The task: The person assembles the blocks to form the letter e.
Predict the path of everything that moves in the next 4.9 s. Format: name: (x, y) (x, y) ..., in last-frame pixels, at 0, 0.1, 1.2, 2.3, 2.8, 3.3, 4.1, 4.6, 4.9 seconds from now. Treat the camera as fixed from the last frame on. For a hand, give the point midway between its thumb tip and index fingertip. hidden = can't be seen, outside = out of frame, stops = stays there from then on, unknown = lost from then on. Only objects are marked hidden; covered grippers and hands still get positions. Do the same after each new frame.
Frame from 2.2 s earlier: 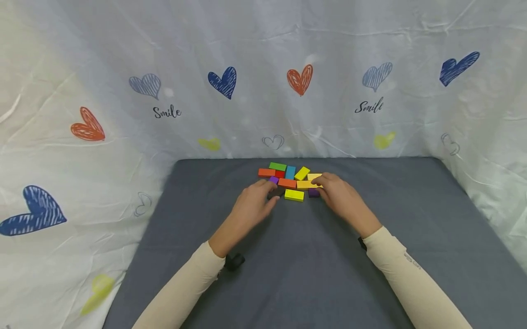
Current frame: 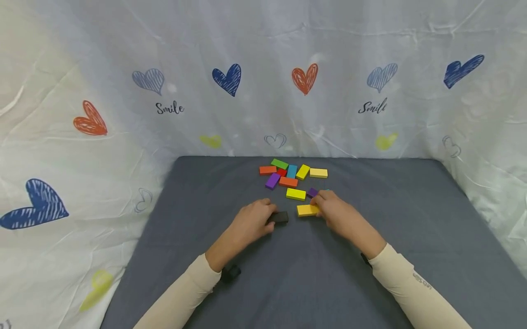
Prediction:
black block: (279, 218) (279, 220) (282, 231) stops
long golden-yellow block: (311, 210) (312, 215) (310, 230) stops
left hand: (274, 219) (274, 221) (277, 233) (296, 243) stops
right hand: (314, 210) (314, 214) (311, 233) (309, 233) (308, 233) (308, 233) (324, 173) (318, 174) (325, 172)

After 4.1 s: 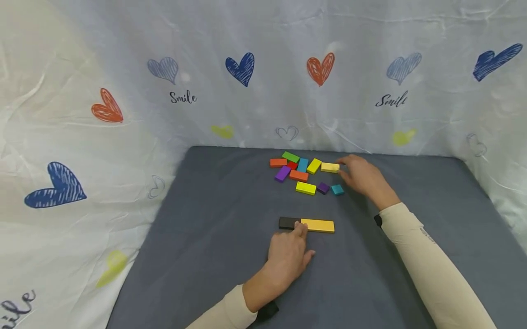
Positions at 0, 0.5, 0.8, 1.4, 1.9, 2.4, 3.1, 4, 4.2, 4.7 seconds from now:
pale yellow block: (330, 167) (329, 167) (336, 167) (341, 183) (331, 206) (328, 210) stops
right hand: (336, 168) (330, 169) (337, 168) (343, 188) (333, 213) (332, 214) (331, 216) (319, 195) (314, 194) (309, 191)

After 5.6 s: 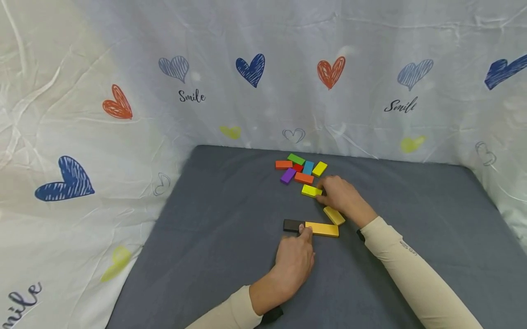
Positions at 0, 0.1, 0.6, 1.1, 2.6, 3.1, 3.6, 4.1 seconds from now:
bright yellow block: (312, 191) (311, 193) (312, 196) (313, 199) stops
right hand: (315, 196) (316, 197) (317, 201) (317, 203) (320, 206) (315, 205) (317, 200) (321, 198)

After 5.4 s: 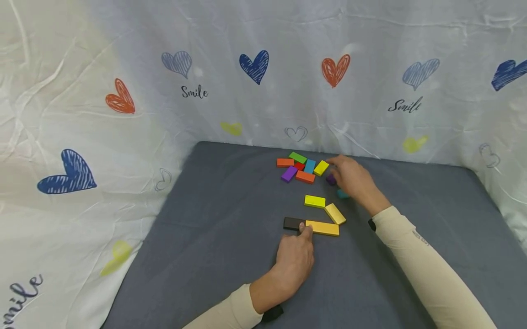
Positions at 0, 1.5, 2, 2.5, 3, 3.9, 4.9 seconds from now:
bright yellow block: (321, 167) (321, 169) (326, 167) (319, 165) (297, 181) (293, 202) (294, 201)
right hand: (328, 167) (320, 166) (327, 167) (320, 167) (299, 183) (294, 204) (296, 201)

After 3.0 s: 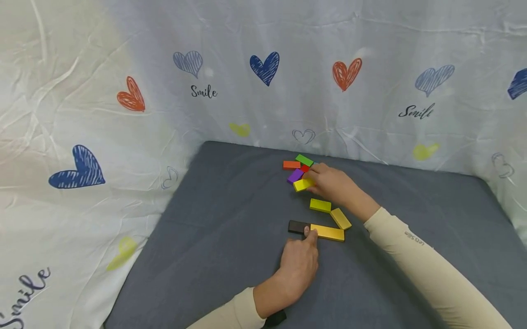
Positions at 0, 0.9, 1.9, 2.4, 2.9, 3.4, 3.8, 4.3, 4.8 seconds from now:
bright yellow block: (304, 184) (298, 205) stops
right hand: (306, 186) (300, 207) (302, 204) (302, 204) (303, 204) (304, 203) (304, 202) (305, 202) (312, 188)

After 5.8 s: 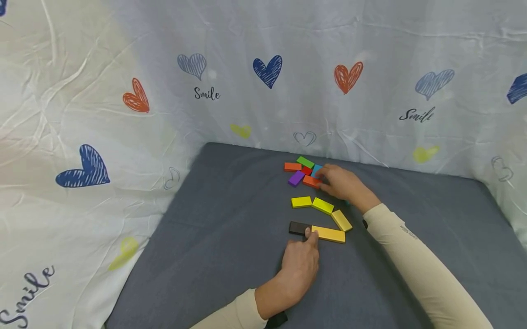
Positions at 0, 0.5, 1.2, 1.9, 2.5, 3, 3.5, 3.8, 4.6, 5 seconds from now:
orange block: (312, 182) (312, 181) (313, 180) (306, 182) (295, 189) (286, 197) (281, 205) (281, 208) stops
right hand: (315, 184) (313, 185) (314, 184) (307, 182) (296, 190) (286, 198) (281, 205) (281, 207) stops

